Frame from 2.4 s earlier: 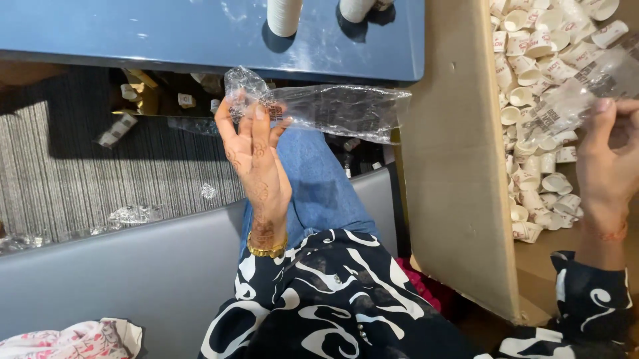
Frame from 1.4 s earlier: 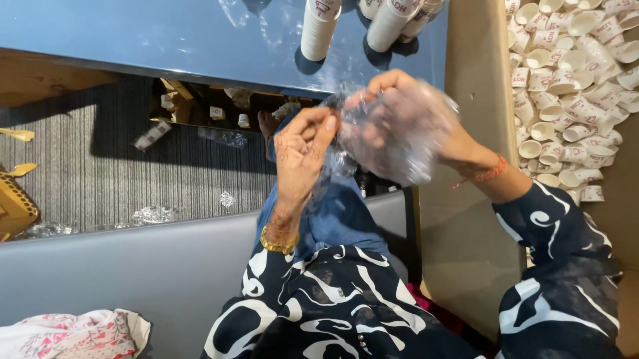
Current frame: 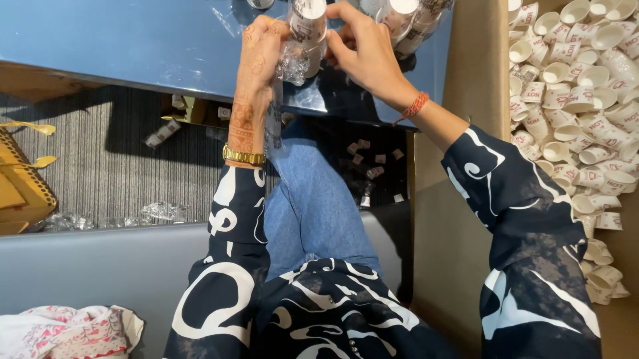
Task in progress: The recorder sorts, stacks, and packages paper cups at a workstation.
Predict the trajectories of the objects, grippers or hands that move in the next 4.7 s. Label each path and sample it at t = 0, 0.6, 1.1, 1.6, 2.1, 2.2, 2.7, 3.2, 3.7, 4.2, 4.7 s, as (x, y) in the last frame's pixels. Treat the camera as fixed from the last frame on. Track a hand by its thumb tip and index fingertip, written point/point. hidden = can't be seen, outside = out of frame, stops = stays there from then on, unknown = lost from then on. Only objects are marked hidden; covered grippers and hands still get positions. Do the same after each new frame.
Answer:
tall stack of paper cups: (308, 35) (313, 28) (318, 29) (323, 28) (315, 31) (318, 26) (293, 55) (300, 79) (291, 88) (291, 77) (289, 83)
clear plastic sleeve: (303, 38) (314, 35) (320, 29) (325, 28) (318, 31) (320, 27) (297, 57) (305, 84) (294, 90) (292, 77) (291, 83)
bunch of clear plastic sleeves: (280, 95) (301, 94) (256, 125) (254, 126) (256, 117) (260, 118) (247, 154) (241, 185) (234, 192) (253, 178) (259, 176)
left hand: (284, 29)/(286, 33) (290, 45)/(286, 50) (308, 72)/(289, 32) (307, 71)/(299, 38) (330, 56)/(292, 19) (336, 56)/(297, 16) (316, 83)/(303, 73) (332, 143)/(327, 140) (307, 117)/(280, 80) (302, 110)/(290, 70) (314, 116)/(292, 73)
right hand: (328, 31)/(322, 18) (326, 52)/(328, 45) (329, 64)/(335, 49) (312, 60)/(327, 26) (319, 73)/(320, 31) (318, 74)/(318, 33) (325, 101)/(315, 27) (322, 99)/(316, 56) (321, 107)/(305, 70) (322, 123)/(297, 80) (321, 108)/(319, 79)

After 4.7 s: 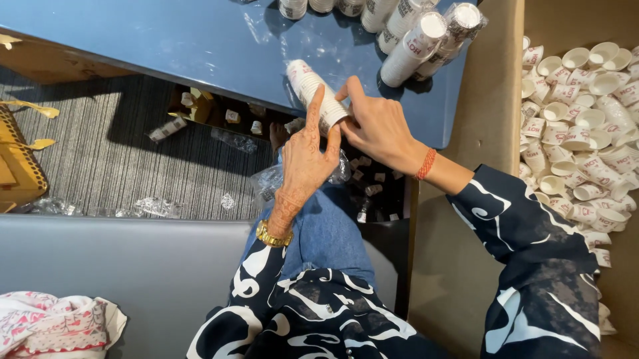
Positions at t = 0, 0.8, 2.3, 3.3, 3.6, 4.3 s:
tall stack of paper cups: (316, 95) (340, 102) (394, 64) outside outside outside
clear plastic sleeve: (316, 95) (340, 102) (394, 64) outside outside outside
bunch of clear plastic sleeves: (272, 182) (273, 168) hidden hidden hidden hidden
wrapped stack of paper cups: (413, 49) (413, 49) (413, 49) (417, 48) (398, 46) outside
wrapped stack of paper cups: (448, 40) (448, 40) (448, 40) (453, 37) (434, 22) outside
left hand: (332, 128)/(317, 85) (333, 140)/(313, 102) (320, 148)/(302, 125) (271, 24)/(228, 9) outside (245, 8)/outside
right hand: (341, 121)/(343, 93) (341, 104)/(354, 66) unknown

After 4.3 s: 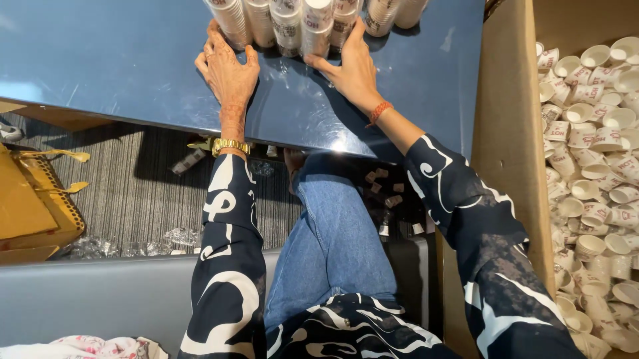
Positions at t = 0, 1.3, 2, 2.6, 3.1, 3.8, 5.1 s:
tall stack of paper cups: (231, 20) outside stops
clear plastic sleeve: (231, 20) outside stops
wrapped stack of paper cups: (316, 27) (293, 12) stops
wrapped stack of paper cups: (343, 20) (319, 8) stops
left hand: (251, 50)/(215, 21) (280, 53)/(250, 19) (262, 57)/(247, 33) unknown
right hand: (306, 59)/(354, 12) (433, 169)/(407, 138) (607, 186)/(638, 165) (617, 136)/outside (512, 115)/(536, 85) (483, 73)/(484, 71) (588, 109)/(591, 103)

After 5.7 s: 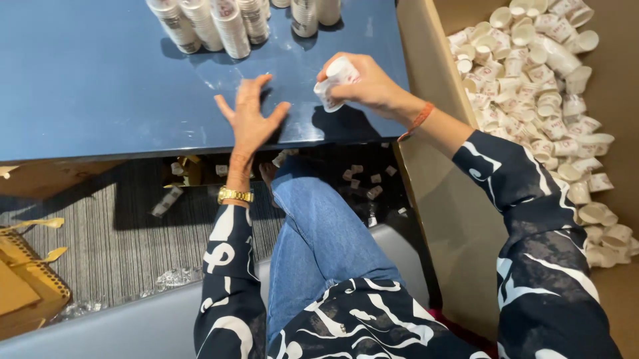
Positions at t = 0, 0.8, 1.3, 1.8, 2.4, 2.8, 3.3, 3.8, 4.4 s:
short stack of paper cups: (327, 95) (298, 106) (305, 110) stops
white paper cup with red print: (342, 72) (327, 64) (299, 78) (282, 73) (286, 76) (289, 80) (284, 78) stops
white paper cup with red print: hidden (324, 82) (290, 93) (274, 92) (273, 94) (277, 98) (273, 97) stops
left hand: (284, 108)/(266, 80) (308, 120)/(296, 94) (304, 101)/(291, 76) (293, 93)/(272, 75) (294, 98)/(278, 76) (295, 99)/(279, 80) (291, 97)/(276, 81) (288, 97)/(277, 83) (285, 94)/(274, 82)
right hand: (334, 94)/(325, 80) (312, 63)/(310, 76) (300, 90)/(291, 64) (329, 72)/(301, 42) (333, 75)/(303, 42) (332, 82)/(307, 65) (330, 80)/(304, 51) (333, 85)/(302, 52) (335, 79)/(310, 39)

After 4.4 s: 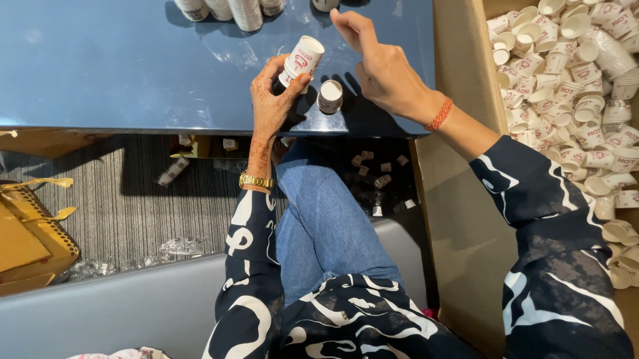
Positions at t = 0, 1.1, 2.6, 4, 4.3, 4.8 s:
short stack of paper cups: (329, 96) (329, 96) (329, 96) (329, 96) (329, 96) (317, 103)
white paper cup with red print: (305, 55) (300, 55) (314, 71) (314, 69) (335, 60) (318, 91)
white paper cup with red print: (292, 77) (289, 78) (293, 83) (292, 77) (281, 62) (283, 65)
left hand: (309, 75)/(299, 60) (303, 73)/(293, 61) (301, 78)/(303, 70) (311, 88)/(302, 53) (288, 64)/(284, 55) (274, 59)/(277, 55)
right hand: (366, 63)/(346, 16) (367, 59)/(336, 26) (321, 92)/(312, 60) (318, 86)/(321, 47) (329, 74)/(330, 41) (319, 117)/(318, 62)

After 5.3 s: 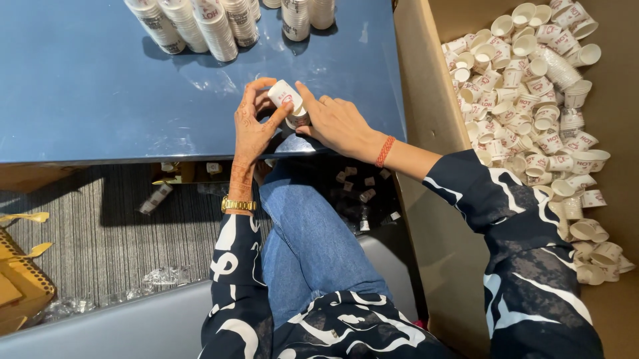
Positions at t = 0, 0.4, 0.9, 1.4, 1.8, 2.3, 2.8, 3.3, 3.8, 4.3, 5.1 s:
short stack of paper cups: (298, 121) (298, 121) (297, 115) (302, 109) (313, 105) (314, 101) (309, 110) (304, 107) stops
white paper cup with red print: (285, 98) (291, 101) (296, 103) (294, 101) (305, 101) (304, 100) (306, 104) (313, 96) (311, 96) hidden hidden
few nested white paper cups: hidden hidden hidden hidden hidden hidden (471, 88) (490, 67) (400, 41) (313, 90) (288, 83)
white paper cup with red print: hidden hidden hidden hidden hidden hidden (492, 76) (520, 40) outside (327, 49) (336, 70)
left hand: (290, 105)/(273, 81) (301, 113)/(284, 84) (307, 117)/(294, 86) (304, 119)/(295, 83) (310, 119)/(300, 90) (312, 117)/(301, 91) (313, 120)/(299, 95) (320, 115)/(307, 86) (328, 120)/(302, 71) (334, 103)/(306, 57) (300, 86)/(275, 74)
right hand: (299, 134)/(300, 81) (298, 126)/(301, 86) (304, 133)/(300, 95) unknown

